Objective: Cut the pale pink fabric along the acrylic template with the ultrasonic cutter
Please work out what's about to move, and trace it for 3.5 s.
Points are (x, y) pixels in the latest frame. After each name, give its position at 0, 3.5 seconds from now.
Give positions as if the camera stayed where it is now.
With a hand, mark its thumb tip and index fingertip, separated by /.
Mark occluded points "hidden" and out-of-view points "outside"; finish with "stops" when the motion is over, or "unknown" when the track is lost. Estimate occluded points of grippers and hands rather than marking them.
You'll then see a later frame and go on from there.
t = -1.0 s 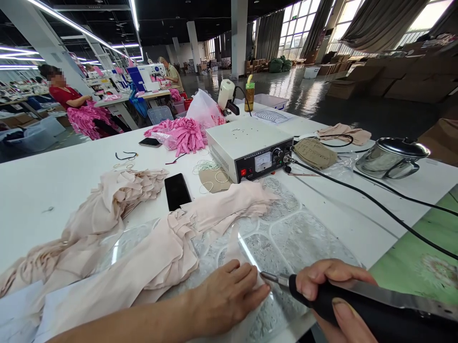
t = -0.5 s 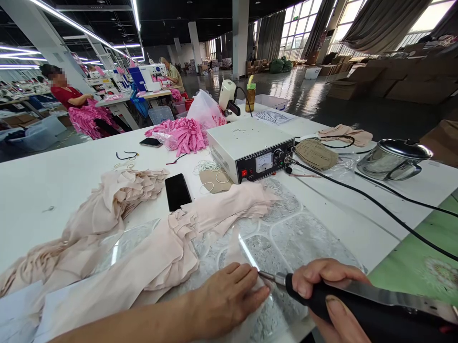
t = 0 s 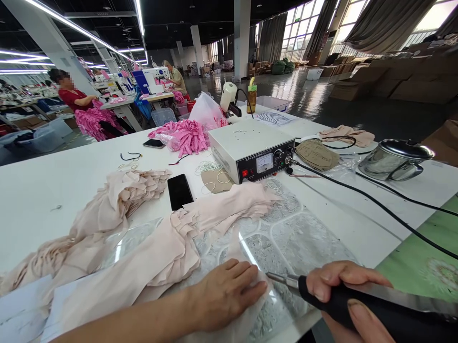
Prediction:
black handheld ultrasonic cutter: (378, 309) (393, 312)
pale pink fabric piece: (218, 322) (223, 299)
left hand: (256, 294)/(265, 287) (247, 262)/(250, 267)
right hand: (348, 288)/(348, 286) (361, 292)/(360, 284)

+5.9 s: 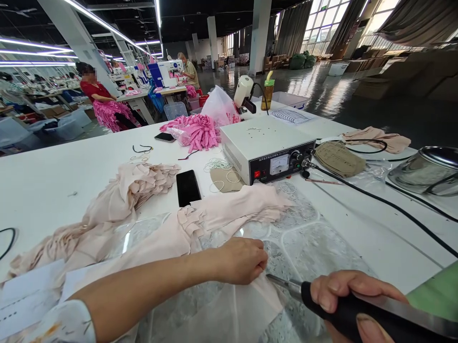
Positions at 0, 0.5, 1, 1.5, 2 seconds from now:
black handheld ultrasonic cutter: hidden (371, 310) (380, 317) (390, 332) outside
pale pink fabric piece: (230, 311) (231, 310) (230, 310) (238, 323) (238, 342)
left hand: (257, 269)/(256, 274) (256, 269)/(256, 274) (256, 269)/(257, 274) (247, 311)/(258, 305) (259, 326)/(266, 313)

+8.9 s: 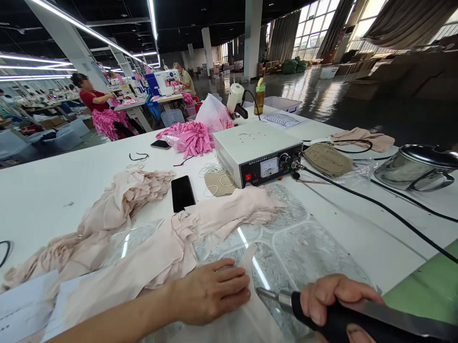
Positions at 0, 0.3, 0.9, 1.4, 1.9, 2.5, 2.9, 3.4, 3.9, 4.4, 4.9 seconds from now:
black handheld ultrasonic cutter: (371, 325) (353, 289) (349, 286) (316, 272) (318, 270) (327, 273) (326, 282) (324, 280) (327, 283) (339, 308) (330, 301)
pale pink fabric piece: (228, 324) (225, 324) (225, 322) (214, 335) (215, 333) (215, 333) (215, 334) (212, 335) (214, 332) (213, 335) (213, 338)
left hand: (240, 302)/(248, 298) (239, 302)/(248, 298) (239, 302)/(249, 299) (239, 309)/(249, 307) stops
right hand: (351, 306)/(341, 290) (305, 264)/(305, 252) (304, 263)/(305, 252) (300, 258)/(304, 252) (302, 258)/(305, 251) (314, 260)/(316, 254) (315, 272)/(318, 263) (305, 269)/(307, 262) (300, 268)/(304, 267) (332, 297)/(324, 287) (319, 288)/(314, 280)

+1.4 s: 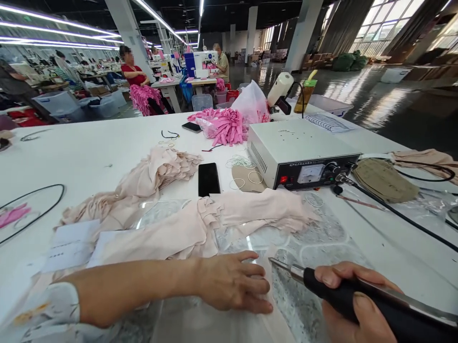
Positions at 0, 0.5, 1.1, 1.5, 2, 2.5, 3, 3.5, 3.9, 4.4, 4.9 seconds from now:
black handheld ultrasonic cutter: (376, 307) (381, 307) (393, 314) (394, 325) (396, 323) (403, 329) outside outside outside (397, 342) hidden
pale pink fabric piece: (229, 322) (229, 320) (228, 320) (228, 321) (226, 321) (230, 319) (228, 321) (226, 324) (226, 329) (226, 331) (228, 327)
left hand: (257, 307)/(267, 309) (253, 301)/(266, 309) (250, 301)/(265, 310) (252, 300)/(267, 310) (253, 301)/(266, 309) (256, 301)/(267, 308) (255, 302)/(268, 309) (252, 300)/(267, 310) stops
right hand: (354, 284)/(358, 279) (357, 285)/(361, 278) (374, 292)/(377, 286) (378, 308)/(382, 299) (366, 300)/(368, 293) (360, 298)/(364, 297) outside/(395, 331) (388, 329)/(380, 317) (391, 331)/(380, 317) (396, 331)/(384, 320) unknown

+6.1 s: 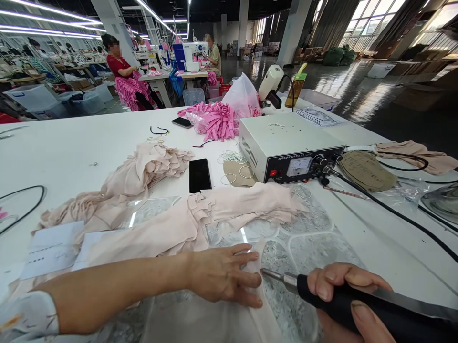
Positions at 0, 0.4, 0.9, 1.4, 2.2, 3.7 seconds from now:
black handheld ultrasonic cutter: (374, 310) (370, 306) (376, 312) (395, 336) (394, 331) (384, 320)
right hand: (360, 298)/(355, 288) (350, 290)/(348, 281) (344, 287)/(346, 287) (368, 313)/(361, 303) (369, 307)/(360, 298) (355, 297)/(352, 292)

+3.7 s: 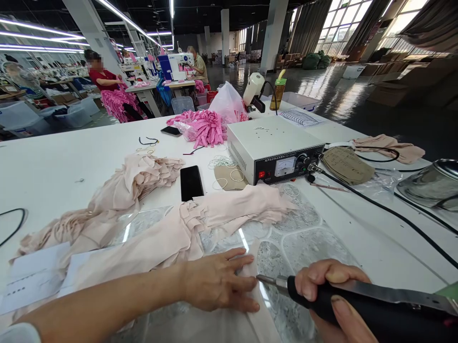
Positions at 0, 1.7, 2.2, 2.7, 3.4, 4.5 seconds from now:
pale pink fabric piece: (218, 323) outside outside outside (197, 221) (231, 205)
left hand: (242, 305)/(255, 308) (210, 316)/(211, 318) (206, 335)/(207, 334) (162, 328)/(170, 326) (177, 238)/(181, 235) (223, 209)/(222, 203)

